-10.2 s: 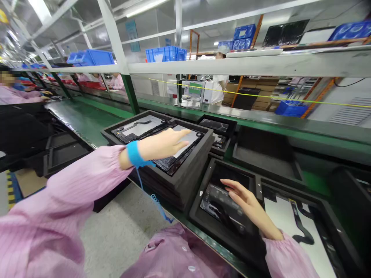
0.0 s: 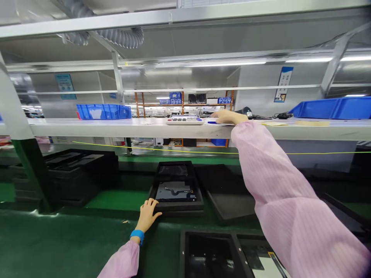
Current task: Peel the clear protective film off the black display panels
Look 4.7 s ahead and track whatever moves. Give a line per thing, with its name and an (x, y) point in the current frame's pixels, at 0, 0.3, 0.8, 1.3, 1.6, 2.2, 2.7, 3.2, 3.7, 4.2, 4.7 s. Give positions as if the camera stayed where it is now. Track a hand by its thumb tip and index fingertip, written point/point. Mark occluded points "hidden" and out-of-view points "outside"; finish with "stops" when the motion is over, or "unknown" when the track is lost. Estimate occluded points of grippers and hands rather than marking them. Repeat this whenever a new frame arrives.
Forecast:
blue ballpoint pen: (219, 110) (220, 107) (273, 120) (309, 201) (236, 237) outside (235, 255) (228, 269) (223, 262) stops
yellow paper slip: (272, 124) (272, 124) (258, 126) (264, 188) outside (203, 264) (206, 277) (211, 258) stops
left hand: (159, 210)/(157, 204) (158, 211)/(158, 204) (158, 210)/(157, 204) (161, 208)/(158, 200) (189, 218)/(188, 212) outside (191, 245)/(189, 229) (192, 241)/(188, 247) stops

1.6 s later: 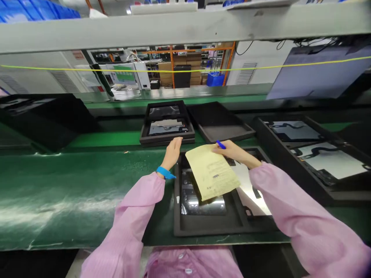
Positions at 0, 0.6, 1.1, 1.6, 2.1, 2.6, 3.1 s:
blue ballpoint pen: (223, 147) (192, 174) (220, 157) (213, 166) (209, 164) stops
yellow paper slip: (212, 171) (194, 165) (196, 173) (200, 163) stops
left hand: (182, 141)/(181, 138) (197, 208)/(193, 209) (185, 159)/(183, 150) (186, 157)/(183, 161) stops
right hand: (211, 150)/(219, 152) (187, 175)/(188, 178) (210, 150)/(207, 157) (190, 164)/(196, 169) (192, 167)/(200, 172) stops

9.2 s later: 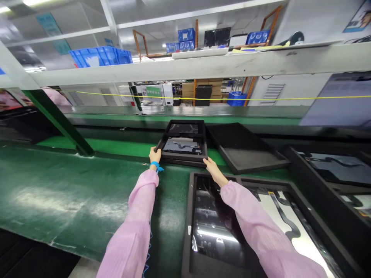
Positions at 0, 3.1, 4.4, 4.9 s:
black display panel: (217, 220) (230, 207) (210, 230) (204, 237)
clear protective film: hidden (228, 205) (201, 204) (194, 215)
left hand: (160, 147)/(157, 146) (211, 224)/(199, 193) (176, 234)/(172, 194) (165, 230)/(166, 201)

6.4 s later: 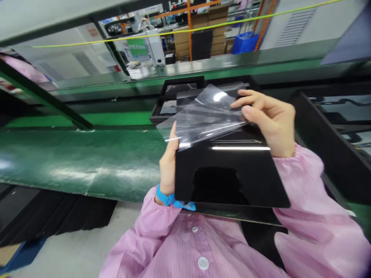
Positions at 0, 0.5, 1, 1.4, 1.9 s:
black display panel: (226, 151) (226, 142) (222, 165) (218, 166) (291, 169)
black display panel with silver back and flex cable: (284, 154) (284, 154) (274, 172) (285, 172) (240, 166)
clear protective film: (204, 116) (209, 119) (221, 163) (218, 164) hidden
left hand: (182, 143)/(178, 122) (185, 124)/(184, 113) (202, 159)/(195, 147) (205, 162)/(199, 151) (217, 160)/(204, 141)
right hand: (243, 109)/(252, 123) (244, 108)/(244, 114) (243, 140)/(244, 138) (261, 134)/(262, 135) unknown

